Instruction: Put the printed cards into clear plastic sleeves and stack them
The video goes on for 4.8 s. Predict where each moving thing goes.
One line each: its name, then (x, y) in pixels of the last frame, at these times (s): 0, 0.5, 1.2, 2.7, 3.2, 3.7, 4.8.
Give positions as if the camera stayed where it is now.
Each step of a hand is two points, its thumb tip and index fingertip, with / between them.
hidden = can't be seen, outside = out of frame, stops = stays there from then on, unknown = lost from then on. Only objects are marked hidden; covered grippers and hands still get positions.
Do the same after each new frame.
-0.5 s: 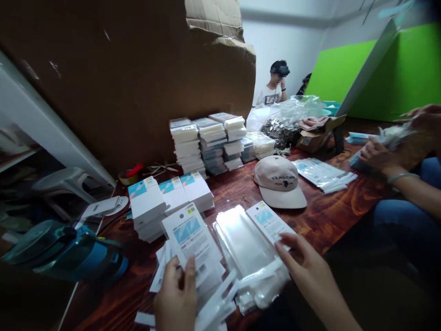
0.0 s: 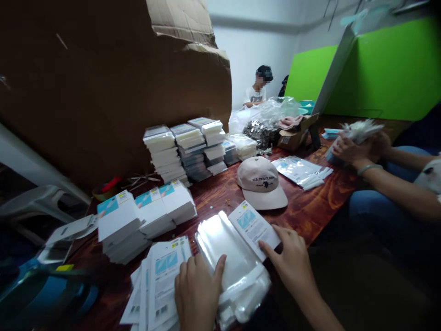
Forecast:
printed white and blue card: (254, 229) (261, 243) (240, 293) hidden (174, 263) stops
printed white and blue card: hidden hidden (253, 230) (253, 230) (254, 222) (264, 243) (225, 285)
clear plastic sleeve: (226, 253) (215, 246) (179, 283) hidden (174, 263) stops
clear plastic sleeve: hidden hidden (225, 247) (225, 247) (225, 247) hidden (221, 284)
left hand: (220, 257)/(210, 269) (211, 253)/(214, 265) (183, 296)/(186, 280) unknown
right hand: (264, 240)/(271, 226) (283, 244)/(276, 239) (250, 266)/(251, 263) (267, 241)/(276, 228) (271, 240)/(274, 227) (291, 251)/(282, 247) (258, 288)/(259, 301)

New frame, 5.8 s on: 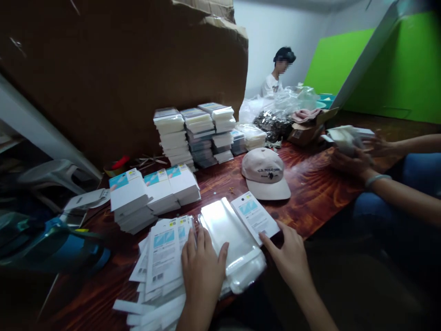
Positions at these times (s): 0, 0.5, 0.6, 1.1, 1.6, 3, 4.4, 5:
printed white and blue card: (255, 217) (255, 217) (254, 213) (260, 218) (245, 258) (249, 258) (165, 249) (165, 249)
clear plastic sleeve: (229, 235) (229, 235) (229, 235) (210, 229) (196, 243) (216, 258) (165, 249) (165, 249)
left hand: (222, 243)/(208, 231) (219, 242)/(215, 232) (217, 242)/(215, 233) (212, 236)/(210, 233) (204, 247)/(203, 240) (217, 262)/(219, 260) (161, 266)/(145, 254) (224, 244)/(213, 230)
right hand: (265, 232)/(274, 222) (272, 229)/(277, 220) (272, 229)/(277, 221) (284, 234)/(281, 228) (262, 240)/(259, 244) (261, 234)/(260, 237) (263, 228)/(279, 219) (273, 226)/(279, 220)

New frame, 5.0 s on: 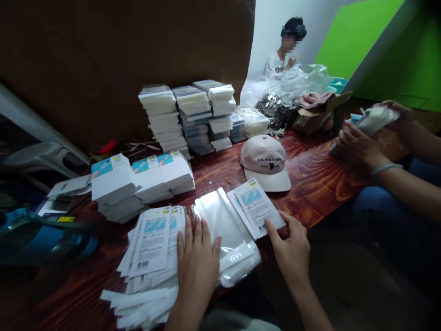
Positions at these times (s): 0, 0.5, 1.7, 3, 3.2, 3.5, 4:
printed white and blue card: (259, 207) (251, 274) (221, 251) (161, 248) stops
clear plastic sleeve: (224, 230) (190, 228) (222, 250) (162, 248) stops
clear plastic sleeve: hidden (223, 232) (223, 232) (223, 232) (223, 232) (223, 232) (197, 225)
left hand: (216, 237)/(205, 221) (203, 226)/(185, 214) (186, 252)/(191, 246) (153, 249)/(137, 236) (202, 239)/(189, 224) (218, 232)/(212, 218) (206, 228)/(176, 211)
right hand: (269, 220)/(276, 214) (271, 246)/(262, 247) (250, 251)/(249, 243) (254, 226)/(268, 215) (256, 225)/(267, 215) (271, 221)/(273, 213) (273, 219)/(275, 212)

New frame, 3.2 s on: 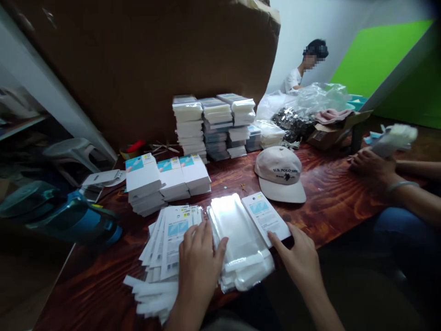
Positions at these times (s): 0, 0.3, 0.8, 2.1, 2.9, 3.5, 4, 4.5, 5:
printed white and blue card: (265, 218) (269, 214) (270, 214) (237, 258) (233, 243) (174, 234) (171, 236) stops
printed white and blue card: hidden hidden hidden (267, 217) (267, 217) (267, 217) (279, 209) (274, 247) (249, 250)
clear plastic sleeve: (238, 235) (238, 235) (215, 224) (218, 243) (232, 243) (174, 234) (171, 236) stops
clear plastic sleeve: hidden hidden hidden (234, 210) (234, 210) (234, 210) (234, 210) (224, 209) (238, 246)
left hand: (220, 238)/(207, 222) (234, 234)/(227, 220) (227, 226)/(198, 208) (197, 247)/(204, 242) (242, 257)/(242, 254) (203, 238)/(186, 222) (230, 234)/(223, 220) (219, 224)/(200, 213) (221, 237)/(228, 233)
right hand: (271, 232)/(282, 224) (288, 229)/(289, 222) (290, 227)/(291, 221) (267, 246)/(260, 243) (269, 262)/(263, 266) (272, 231)/(284, 222) (290, 226)/(296, 220) (293, 238)/(290, 239) (272, 243)/(274, 243)

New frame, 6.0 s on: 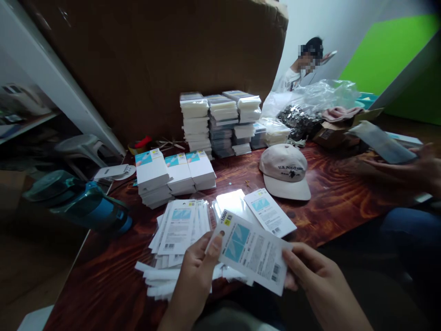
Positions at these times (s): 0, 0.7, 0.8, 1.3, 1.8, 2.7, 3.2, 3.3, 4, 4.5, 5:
printed white and blue card: (251, 250) (174, 227) (175, 229) (176, 225) (176, 225) (176, 225) (176, 225) (176, 225) hidden hidden hidden
printed white and blue card: (269, 213) (269, 213) (269, 213) (269, 213) (276, 209) (263, 246) (244, 244) (243, 243) (182, 230) (177, 232) (177, 232)
clear plastic sleeve: (251, 250) (175, 227) (175, 229) (176, 225) (176, 225) (176, 225) (176, 225) (176, 225) hidden hidden hidden
clear plastic sleeve: (233, 205) (233, 205) (233, 205) (233, 205) (240, 225) (217, 228) (242, 243) (243, 242) (182, 230) (177, 232) (177, 232)
clear plastic sleeve: hidden hidden hidden hidden hidden (233, 204) (233, 204) (233, 204) (233, 204) (233, 204) (245, 222)
left hand: (224, 237)/(231, 233) (183, 234)/(172, 228) (175, 232)/(166, 225) (227, 233)/(217, 216) (228, 227)/(223, 211) (222, 225)/(224, 220) (216, 237)/(221, 230) (222, 242)/(229, 235) (169, 246)/(162, 234) (236, 227)/(223, 211) (226, 221)/(220, 208)
right hand: (282, 250)/(275, 256) (284, 229)/(293, 221) (281, 226)/(293, 217) (278, 225)/(288, 217) (293, 221)/(299, 215) (287, 234)/(284, 234) (280, 255)/(277, 257) (277, 253)/(276, 254) (278, 229)/(292, 221) (295, 223)/(295, 217) (295, 220)/(294, 218)

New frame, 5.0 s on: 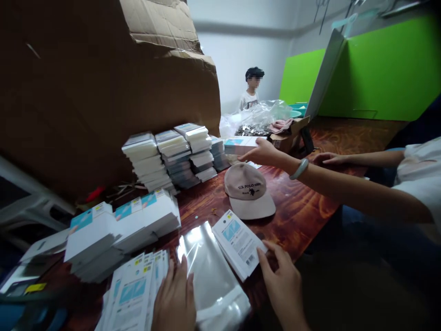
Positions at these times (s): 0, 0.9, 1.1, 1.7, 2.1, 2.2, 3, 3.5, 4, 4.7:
printed white and blue card: (239, 242) (209, 314) (197, 310) (184, 317) (178, 310) (181, 304) (126, 310) stops
printed white and blue card: hidden (236, 250) (236, 250) (236, 250) (236, 250) (236, 250) (246, 242) (246, 271) (225, 312) (178, 323)
clear plastic sleeve: (209, 271) (149, 298) (187, 313) (179, 322) (175, 313) (178, 307) (126, 310) stops
clear plastic sleeve: hidden (161, 280) (161, 280) (161, 280) (161, 280) (161, 280) (161, 280) (177, 283) outside outside
left hand: (186, 277)/(183, 258) (143, 298)/(158, 280) (154, 315)/(170, 298) outside/(168, 311) outside/(173, 322) outside (203, 281)/(194, 260) (190, 282)/(176, 257) (175, 307)/(186, 295) (146, 319)/(158, 303)
right hand: (260, 251)/(261, 245) (233, 293)/(237, 293) (225, 298)/(230, 291) (208, 330)/outside (203, 322)/(208, 316) (205, 320)/(209, 312) (255, 257)/(265, 249) (266, 272)/(266, 266) (243, 296)/(245, 293) outside

